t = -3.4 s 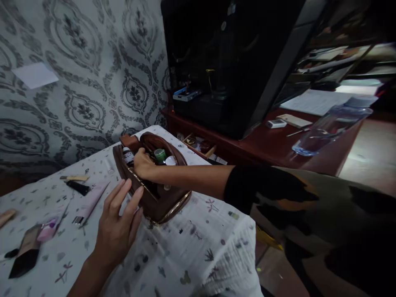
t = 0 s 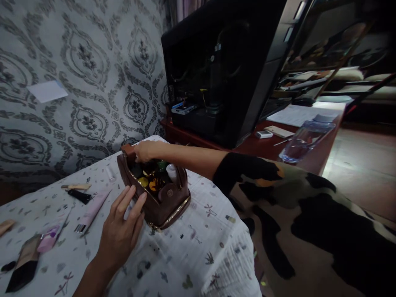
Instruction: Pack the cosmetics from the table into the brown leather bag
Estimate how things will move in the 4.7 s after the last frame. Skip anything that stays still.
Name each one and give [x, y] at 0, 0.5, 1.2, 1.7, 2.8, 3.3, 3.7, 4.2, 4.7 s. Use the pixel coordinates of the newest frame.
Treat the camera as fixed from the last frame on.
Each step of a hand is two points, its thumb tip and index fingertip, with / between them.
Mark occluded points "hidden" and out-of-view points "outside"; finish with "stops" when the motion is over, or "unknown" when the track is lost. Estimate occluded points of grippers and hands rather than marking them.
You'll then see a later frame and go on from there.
beige foundation bottle with black cap: [25, 264] [25, 264] [27, 257] [29, 253] hidden hidden hidden [44, 242] [41, 251]
left hand: [139, 210]/[146, 193] [137, 210]/[144, 195] [27, 240]/[25, 232] [20, 254]/[17, 257] unknown
right hand: [139, 161]/[137, 158] [125, 268]/[140, 271] [106, 243]/[114, 252] [107, 242]/[111, 252] [108, 245]/[114, 252] [109, 246]/[116, 252] [109, 246]/[117, 250] [95, 242]/[95, 234] [87, 231]/[83, 225]

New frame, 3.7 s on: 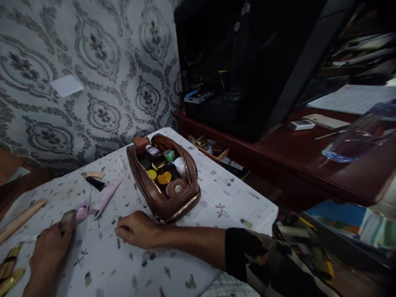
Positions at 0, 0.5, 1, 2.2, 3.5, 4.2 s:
beige foundation bottle with black cap: hidden [63, 222] [59, 231] [80, 245] [98, 245] [108, 232]
right hand: [117, 234]/[123, 239] [106, 227]/[106, 221] [99, 217]/[97, 211] [99, 241]/[96, 224] [108, 244]/[109, 235] [112, 235]/[114, 225]

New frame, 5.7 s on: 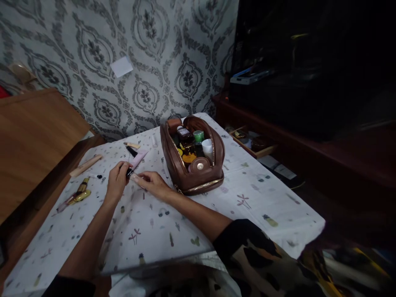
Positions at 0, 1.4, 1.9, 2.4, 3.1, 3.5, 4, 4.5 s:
beige foundation bottle with black cap: [132, 175] [135, 174] [137, 175] [146, 166] [147, 181] [148, 181] [147, 180] [133, 182]
left hand: [128, 163]/[132, 168] [131, 161]/[134, 168] [133, 160]/[137, 169] [144, 176]/[148, 173] [147, 193]/[150, 197] [149, 194]/[152, 197] [144, 191]/[147, 198] [118, 179]/[127, 187]
right hand: [131, 178]/[133, 182] [135, 175]/[137, 181] [137, 174]/[138, 181] [149, 163]/[143, 167] [141, 167]/[144, 171] [144, 163]/[147, 171] [144, 164]/[146, 171] [130, 178]/[138, 176]

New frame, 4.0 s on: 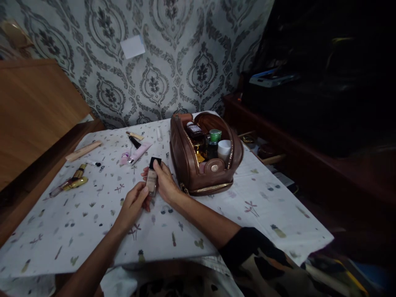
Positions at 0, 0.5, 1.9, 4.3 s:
beige foundation bottle with black cap: [153, 175] [137, 175] [219, 118] [180, 130]
left hand: [150, 186]/[151, 193] [122, 170]/[130, 180] [188, 146]/[193, 141] [173, 153]/[182, 143]
right hand: [153, 157]/[151, 165] [137, 171]/[143, 170] [219, 123]/[219, 136] [180, 141]/[186, 129]

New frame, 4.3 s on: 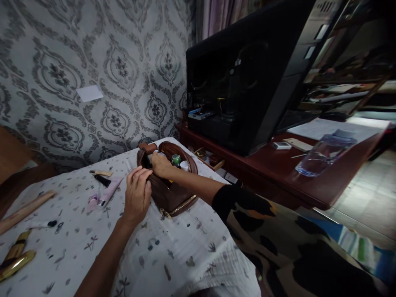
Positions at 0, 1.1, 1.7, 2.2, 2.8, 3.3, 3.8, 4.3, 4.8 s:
left hand: [148, 182]/[154, 172] [149, 183]/[155, 171] [149, 183]/[155, 171] [150, 183]/[155, 170] [149, 183]/[155, 170] [150, 183]/[155, 169] [146, 186]/[150, 169] [105, 203]/[101, 194] [82, 206]/[76, 201]
right hand: [152, 169]/[154, 157] [153, 164]/[153, 159] [157, 165]/[156, 158] [155, 164]/[154, 159] [156, 158]/[153, 158] [157, 189]/[166, 199] [140, 226]/[146, 228] [120, 217]/[123, 225] [120, 218]/[125, 226]

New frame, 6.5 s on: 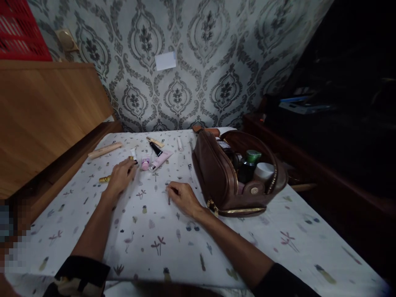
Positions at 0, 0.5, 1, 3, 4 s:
gold bottle with black band: hidden [128, 163] [134, 163] [137, 168] [141, 181]
right hand: [168, 189]/[169, 196] [168, 189]/[169, 196] [168, 190]/[168, 196] [163, 190]/[163, 195] [165, 190]/[163, 191]

